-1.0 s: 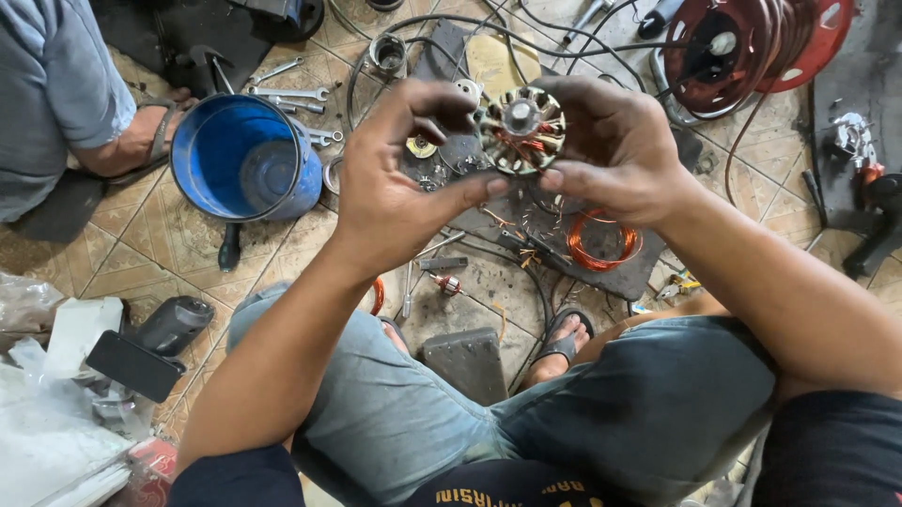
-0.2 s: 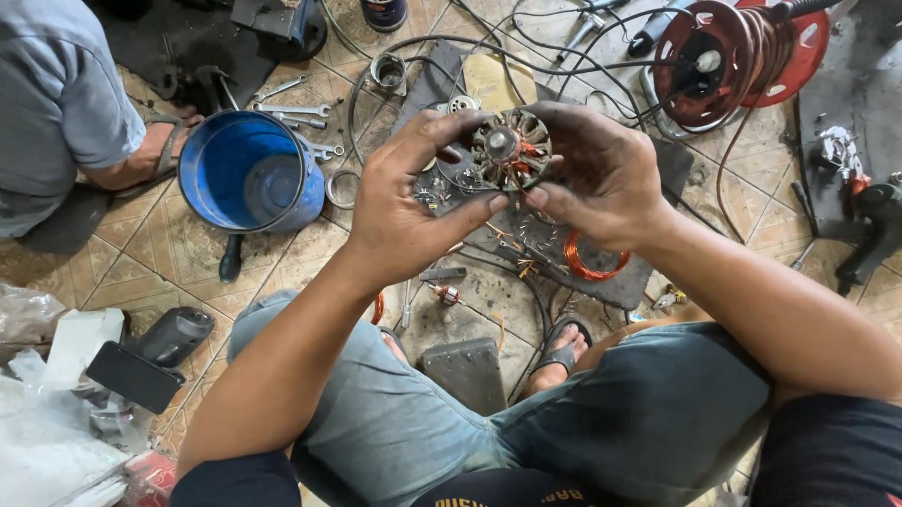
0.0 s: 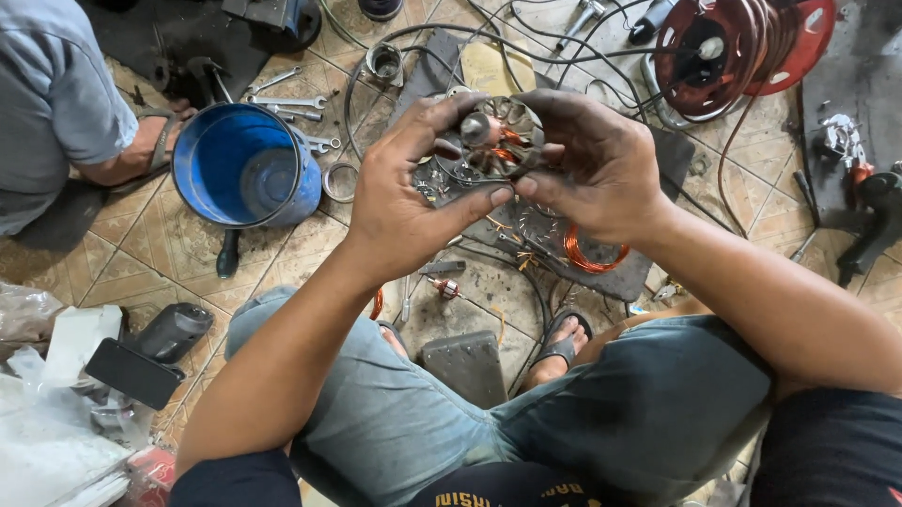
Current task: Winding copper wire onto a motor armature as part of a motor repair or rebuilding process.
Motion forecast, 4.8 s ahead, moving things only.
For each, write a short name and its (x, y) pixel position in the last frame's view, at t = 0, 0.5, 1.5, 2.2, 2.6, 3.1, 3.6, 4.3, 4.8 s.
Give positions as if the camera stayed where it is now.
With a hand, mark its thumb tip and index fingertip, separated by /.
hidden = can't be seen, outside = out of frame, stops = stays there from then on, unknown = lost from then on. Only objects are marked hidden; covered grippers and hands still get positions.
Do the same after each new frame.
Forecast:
motor armature with copper windings: (498, 138) (492, 138) (486, 194) (494, 205) (499, 213) (510, 231) (514, 224) (477, 181) (470, 199)
left hand: (509, 196)/(483, 99) (506, 206)/(477, 90) (472, 252)/(512, 160) (476, 249)/(518, 168) (491, 251)/(514, 170) (512, 262)/(528, 210) (514, 262)/(525, 226) (517, 225)/(470, 125) (514, 259)/(451, 164)
right hand: (520, 192)/(527, 100) (512, 183)/(534, 105) (541, 198)/(542, 183) (536, 202)/(539, 182) (543, 202)/(539, 187) (545, 208)/(547, 197) (544, 213)/(540, 196) (530, 215)/(522, 200) (522, 241)/(509, 223)

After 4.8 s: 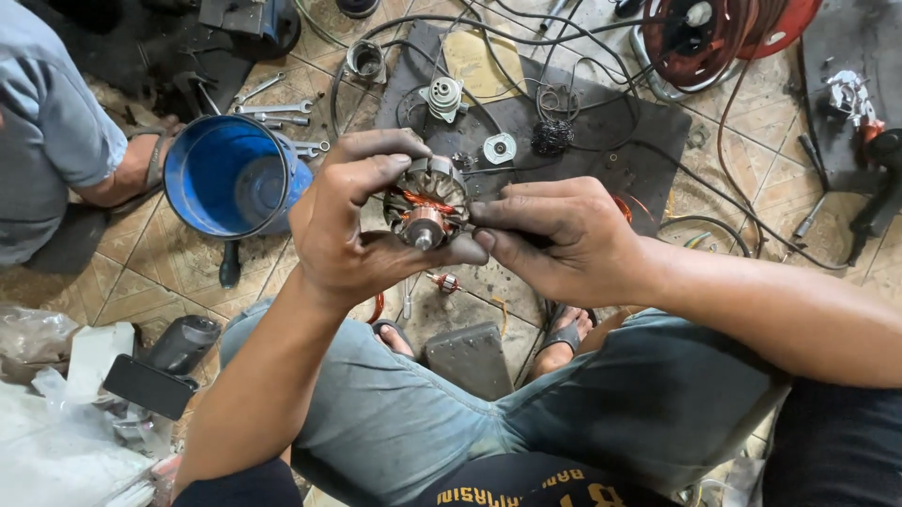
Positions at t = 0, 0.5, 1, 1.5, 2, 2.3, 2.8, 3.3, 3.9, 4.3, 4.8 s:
motor armature with copper windings: (430, 200) (431, 206) (419, 165) (453, 191) (460, 209) (462, 204) (464, 201) (452, 206) stops
left hand: (484, 256)/(399, 167) (477, 242)/(415, 170) (458, 203)/(441, 133) (424, 142)/(458, 194) (430, 145)/(484, 179) (423, 150)/(481, 176) (431, 166)/(464, 178) (433, 169)/(452, 202) (428, 168)/(454, 199) (431, 165)/(457, 190) (419, 163)/(447, 158)
right hand: (491, 237)/(474, 220) (503, 249)/(486, 242) (503, 223)/(483, 213) (492, 222)/(489, 213) (492, 197)/(498, 186) (510, 210)/(518, 200) (532, 211)/(542, 199) (506, 218)/(492, 173) (497, 209)/(491, 178) (517, 177)/(508, 158) (531, 259)/(517, 236)

